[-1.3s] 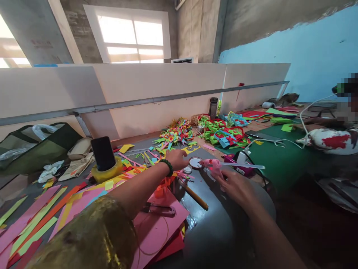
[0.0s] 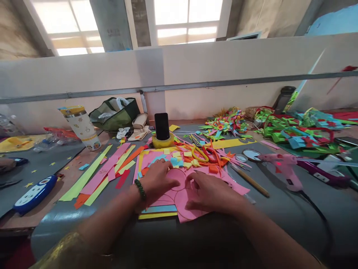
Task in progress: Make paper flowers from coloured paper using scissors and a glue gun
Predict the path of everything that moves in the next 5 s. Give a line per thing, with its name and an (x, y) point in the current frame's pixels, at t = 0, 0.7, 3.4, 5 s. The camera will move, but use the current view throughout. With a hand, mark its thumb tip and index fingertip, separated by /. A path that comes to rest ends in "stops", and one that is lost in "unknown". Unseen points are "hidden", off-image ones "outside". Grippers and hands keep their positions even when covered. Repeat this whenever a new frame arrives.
left hand: (179, 183)/(173, 174) (180, 198)/(179, 200) (182, 214)/(184, 201) (171, 199)/(183, 201)
right hand: (188, 207)/(187, 183) (186, 184)/(180, 170) unknown

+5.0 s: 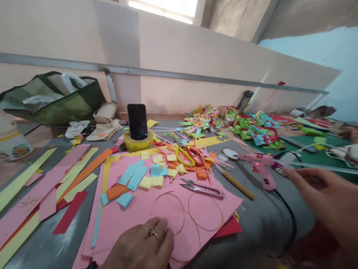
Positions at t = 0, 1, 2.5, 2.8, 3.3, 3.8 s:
folded blue paper piece: (156, 170) (156, 170) (173, 172) (170, 210) (171, 217) (189, 220)
left hand: (157, 239)/(172, 232) (167, 235)/(162, 235) unknown
right hand: (275, 172)/(286, 177) (198, 153)/(194, 148) (176, 174)/(173, 166) (172, 217)/(166, 204) (172, 229)/(169, 209) (194, 228)/(190, 217)

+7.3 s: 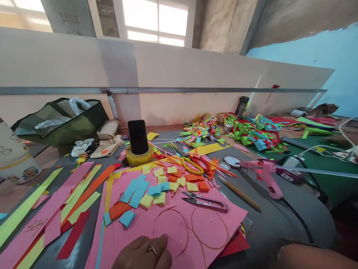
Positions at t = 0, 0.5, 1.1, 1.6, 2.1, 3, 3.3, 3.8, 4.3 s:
folded orange paper piece: (193, 179) (193, 179) (193, 179) (200, 166) (191, 224) (183, 237) (183, 239) (179, 238) (179, 239)

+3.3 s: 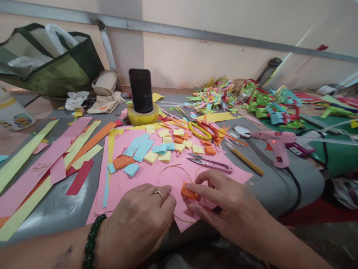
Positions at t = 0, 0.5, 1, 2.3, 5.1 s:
pink glue gun: (278, 145) (278, 145) (278, 145) hidden (282, 134)
left hand: (168, 205)/(172, 206) (167, 207)/(173, 206) (169, 207)/(177, 204) (168, 208)/(178, 203) (167, 211)/(179, 200)
right hand: (193, 201)/(184, 191) (195, 194)/(186, 197) (192, 192)/(186, 198) unknown

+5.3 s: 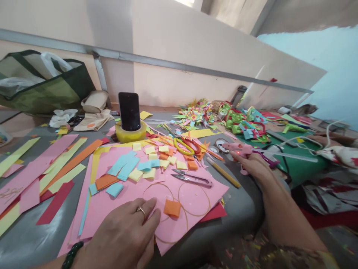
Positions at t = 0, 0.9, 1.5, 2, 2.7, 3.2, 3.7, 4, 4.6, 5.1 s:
pink glue gun: (242, 151) (249, 158) stops
folded orange paper piece: (192, 166) (192, 166) (190, 164) (175, 182) (152, 196) (167, 188) (168, 194) stops
left hand: (147, 228)/(161, 214) (147, 230)/(160, 217) (150, 229)/(160, 220) (153, 206)/(156, 191) (148, 191)/(146, 202) (147, 223)/(151, 230) (145, 223)/(152, 228) (145, 224)/(152, 228) (142, 224)/(152, 228) (141, 226)/(153, 226)
right hand: (230, 153)/(237, 165) (243, 162)/(254, 167) (193, 165)/(188, 163) (190, 183)/(178, 183) (159, 204)/(150, 199) (173, 192)/(169, 186) (174, 196)/(169, 196) (175, 200)/(168, 200) (178, 195)/(167, 209) (183, 190)/(169, 203)

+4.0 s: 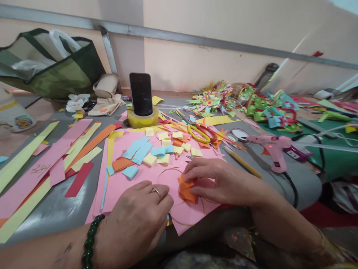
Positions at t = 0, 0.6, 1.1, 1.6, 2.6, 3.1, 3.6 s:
folded orange paper piece: (188, 195) (188, 195) (188, 195) (188, 195) (188, 195) (187, 180) (170, 201)
folded orange paper piece: (186, 182) (185, 182) (185, 183) (187, 183) (188, 182) (186, 165) (175, 190)
pink paper circle: (171, 185) (171, 185) (171, 185) (171, 185) (173, 186) (166, 170) (163, 186)
left hand: (162, 207)/(169, 211) (159, 207)/(168, 211) (158, 208)/(169, 210) (157, 208)/(168, 212) (160, 180)/(162, 186) (155, 160)/(154, 147) (155, 174)/(162, 160)
right hand: (192, 187)/(184, 187) (195, 183)/(184, 195) (201, 178)/(186, 190) (213, 169)/(197, 177) (191, 163)/(179, 163) (196, 156)/(183, 162) (191, 163)/(181, 161)

